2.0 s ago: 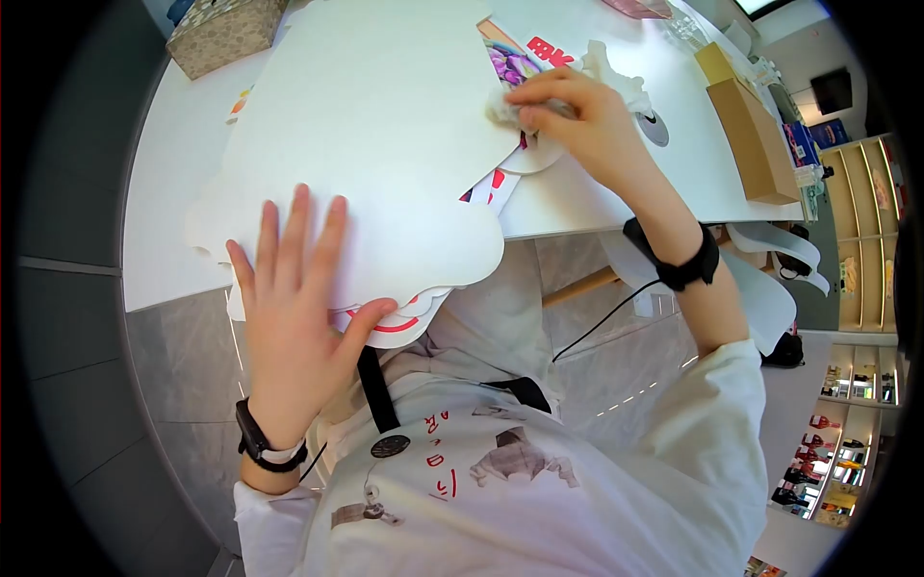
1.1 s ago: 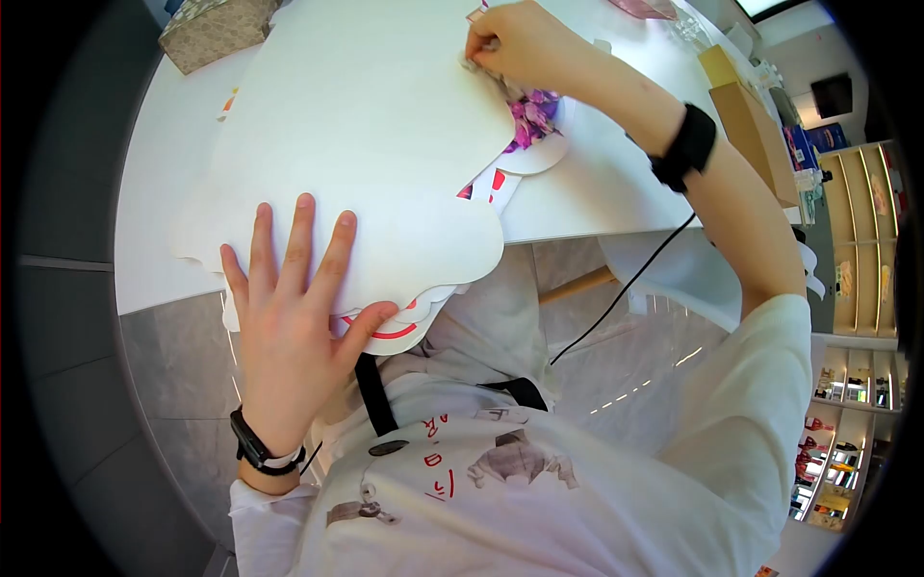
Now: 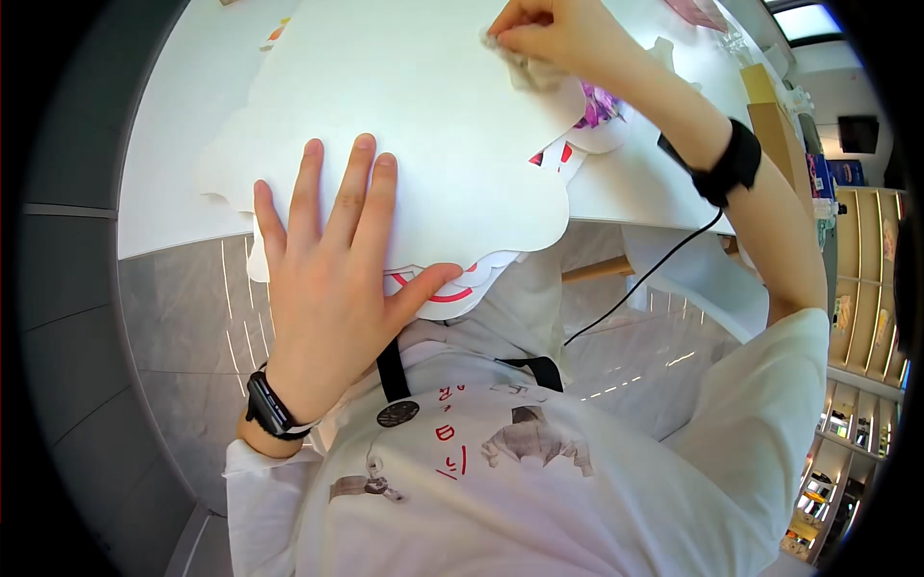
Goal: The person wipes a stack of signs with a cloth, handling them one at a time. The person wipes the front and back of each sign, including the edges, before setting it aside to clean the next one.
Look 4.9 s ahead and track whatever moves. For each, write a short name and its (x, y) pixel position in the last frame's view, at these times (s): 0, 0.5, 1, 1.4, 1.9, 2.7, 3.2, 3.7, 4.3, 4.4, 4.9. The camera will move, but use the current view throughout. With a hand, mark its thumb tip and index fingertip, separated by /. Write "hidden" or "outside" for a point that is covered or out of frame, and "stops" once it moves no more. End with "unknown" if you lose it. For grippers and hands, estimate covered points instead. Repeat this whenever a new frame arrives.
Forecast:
crumpled white cloth: (528, 66) (510, 39) (423, 251) (401, 99) (310, 218) (269, 237) (308, 224) (270, 225) (290, 238) (277, 226) (262, 220)
scalloped sign with blank white back: (404, 104) (394, 102) (352, 121) (369, 121) (373, 118) (394, 116) (390, 113) stops
left hand: (430, 269)/(384, 156) (431, 269)/(369, 155) (359, 330)/(187, 146) (325, 292)/(246, 170) (315, 286)/(259, 174) (265, 215)/(273, 158) (261, 217)/(277, 153) (271, 225)/(266, 162) (273, 227)/(267, 159) (272, 231)/(266, 162) (268, 224)/(264, 163)
right hand: (506, 37)/(498, 38) (484, 16)/(485, 21) (437, 227)/(416, 220) (425, 104)/(371, 83) (386, 264)/(318, 259) (366, 279)/(280, 292) (402, 277)/(310, 279) (343, 292)/(276, 265) (352, 311)/(286, 229) (351, 330)/(282, 249) (329, 368)/(262, 279)

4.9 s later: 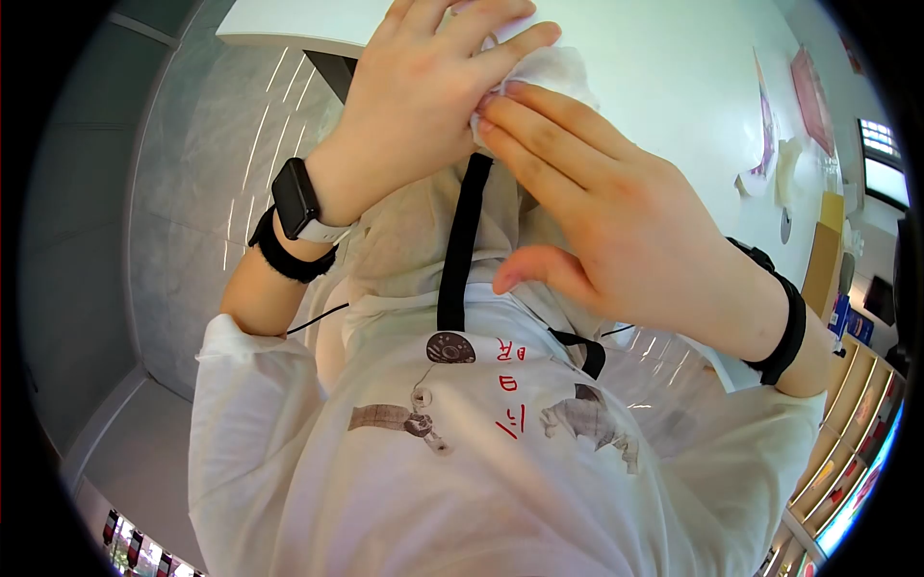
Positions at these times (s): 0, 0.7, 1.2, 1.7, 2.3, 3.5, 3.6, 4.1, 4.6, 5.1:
crumpled white cloth: (546, 75) (567, 103) (694, 191) (700, 202) (707, 266) (725, 187) (693, 159) (709, 111) (732, 28) (737, 13)
scalloped sign with blank white back: (657, 78) (648, 72) (652, 91) (665, 101) (673, 102) (670, 94) (670, 92) (677, 65) (666, 34) (678, 29)
left hand: (495, 83)/(554, 27) (484, 79)/(567, 37) (502, 88)/(572, 40) (514, 79)/(571, 40) (465, 83)/(533, 26) (563, 153)/(583, 64) (558, 152)/(584, 66) (566, 159)/(591, 67) (555, 163)/(580, 60) (568, 162)/(590, 62)
right hand: (511, 273)/(490, 132) (573, 275)/(549, 157) (685, 313)/(677, 227) (677, 302)/(680, 237) (737, 269)/(748, 255) (682, 281)/(695, 204) (651, 261)/(652, 186) (653, 221)/(654, 113) (667, 69)/(678, 4) (688, 19)/outside

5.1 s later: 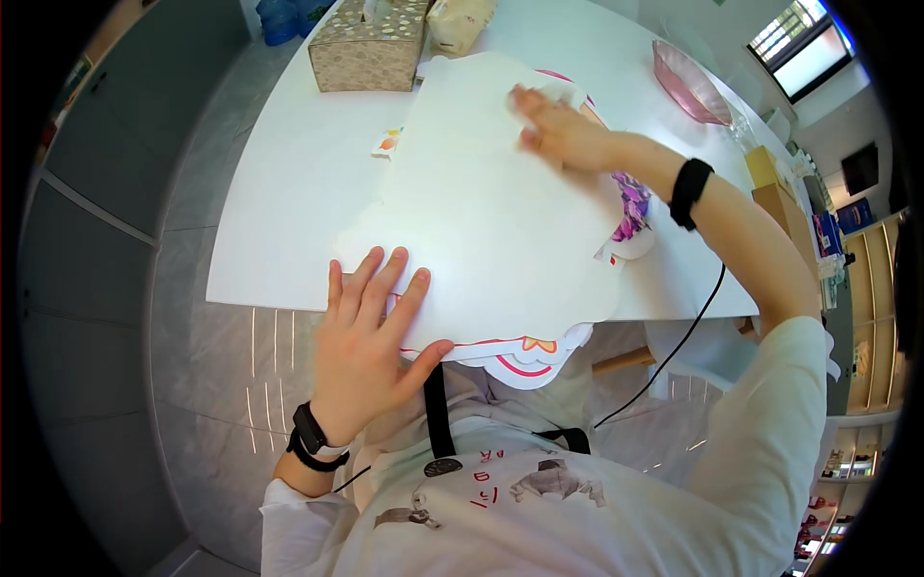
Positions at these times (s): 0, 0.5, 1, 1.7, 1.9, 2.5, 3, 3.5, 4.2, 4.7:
crumpled white cloth: (556, 95) (449, 201) (477, 87) (410, 179) (412, 179) (410, 157) (439, 92) (395, 244) (361, 212) (388, 209)
scalloped sign with blank white back: (485, 188) (481, 187) (479, 200) (471, 186) (473, 187) (474, 193) (476, 200) (471, 207) (472, 200) (484, 204)
left hand: (441, 342)/(423, 274) (448, 341)/(375, 245) (436, 349)/(350, 230) (433, 352)/(344, 235) (430, 351)/(348, 235) (434, 352)/(350, 238) (430, 353)/(353, 241) (439, 344)/(329, 232) (427, 352)/(360, 251) (445, 343)/(400, 254)
right hand: (518, 139)/(512, 95) (447, 332)/(400, 256) (445, 135)/(443, 96) (430, 274)/(385, 207) (422, 273)/(384, 207) (409, 230)/(389, 175) (430, 123)/(434, 88) (418, 362)/(372, 299) (373, 306)/(333, 236) (405, 300)/(359, 247)

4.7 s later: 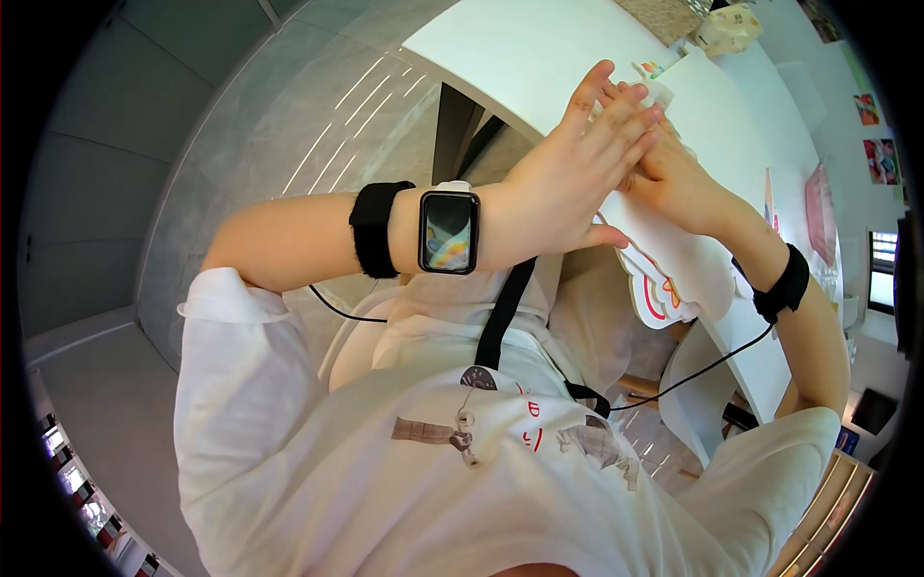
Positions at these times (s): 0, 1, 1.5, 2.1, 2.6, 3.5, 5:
crumpled white cloth: (653, 95) (654, 95) (652, 133) (638, 124) (645, 121) (619, 120) (709, 311)
scalloped sign with blank white back: (700, 156) (699, 155) (700, 156) (707, 167) (698, 161) (710, 171) (718, 182)
left hand: (611, 233)/(645, 132) (611, 228)/(644, 128) (612, 232)/(642, 136) (610, 222)/(615, 81) (612, 215)/(622, 65) (604, 224)/(640, 63) (605, 220)/(619, 92)
right hand: (607, 172)/(594, 103) (607, 170)/(594, 95) (638, 167)/(621, 111) (650, 162)/(627, 124) (642, 125)/(629, 101) (642, 140)/(628, 133) (725, 315)/(721, 309)

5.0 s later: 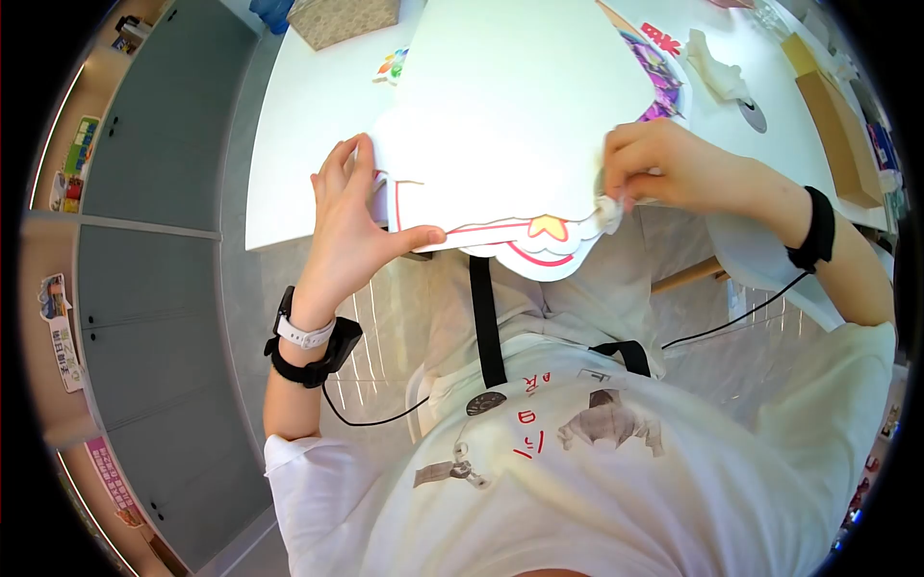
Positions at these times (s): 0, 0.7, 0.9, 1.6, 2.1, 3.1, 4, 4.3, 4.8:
crumpled white cloth: (609, 211) (665, 190) (684, 121) (626, 166) (626, 189) (594, 143) (598, 153) (606, 147) (613, 151)
scalloped sign with blank white back: (508, 92) (530, 88) (557, 89) (589, 84) (592, 85) (550, 87) (568, 90) (573, 93) (579, 91)
left hand: (441, 238)/(363, 141) (430, 242)/(362, 141) (431, 198)/(397, 85) (610, 197)/(636, 152) (605, 204)/(624, 187) (554, 163)/(604, 143) (545, 196)/(599, 180) (563, 192)/(599, 174) (568, 186)/(597, 178)
right hand: (634, 196)/(621, 197) (658, 177)/(652, 170) (682, 112)/(679, 97) (632, 207)/(665, 126) (634, 189)/(658, 129) (616, 214)/(611, 108) (614, 206)/(618, 103) (624, 209)/(619, 106) (623, 211)/(622, 109)

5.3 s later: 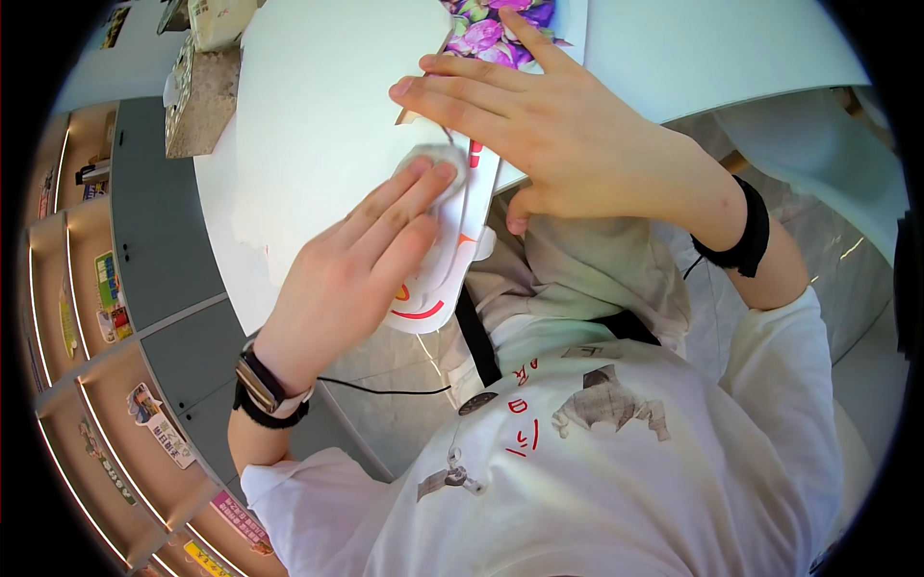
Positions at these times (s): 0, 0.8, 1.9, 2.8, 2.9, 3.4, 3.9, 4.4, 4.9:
crumpled white cloth: (437, 167) (417, 205) (356, 198) (324, 264) (359, 269) outside (287, 206) (284, 253) outside
scalloped sign with blank white back: (335, 115) (351, 107) (319, 105) (258, 119) (258, 119) (285, 120) (274, 127) (260, 130) (270, 157)
left hand: (404, 241)/(411, 229) (399, 267)/(400, 261) (317, 260)/(338, 248) (320, 309)/(303, 289) (362, 304)/(342, 276) (329, 266)/(247, 197) (332, 274)/(249, 201) (327, 276)/(229, 204) (282, 277)/(199, 224)
right hand: (495, 184)/(408, 81) (501, 186)/(416, 93) (514, 195)/(400, 108) (461, 304)/(354, 188) (407, 330)/(348, 246) outside (368, 242)/(288, 213) (342, 259)/(288, 236) (289, 0)/outside

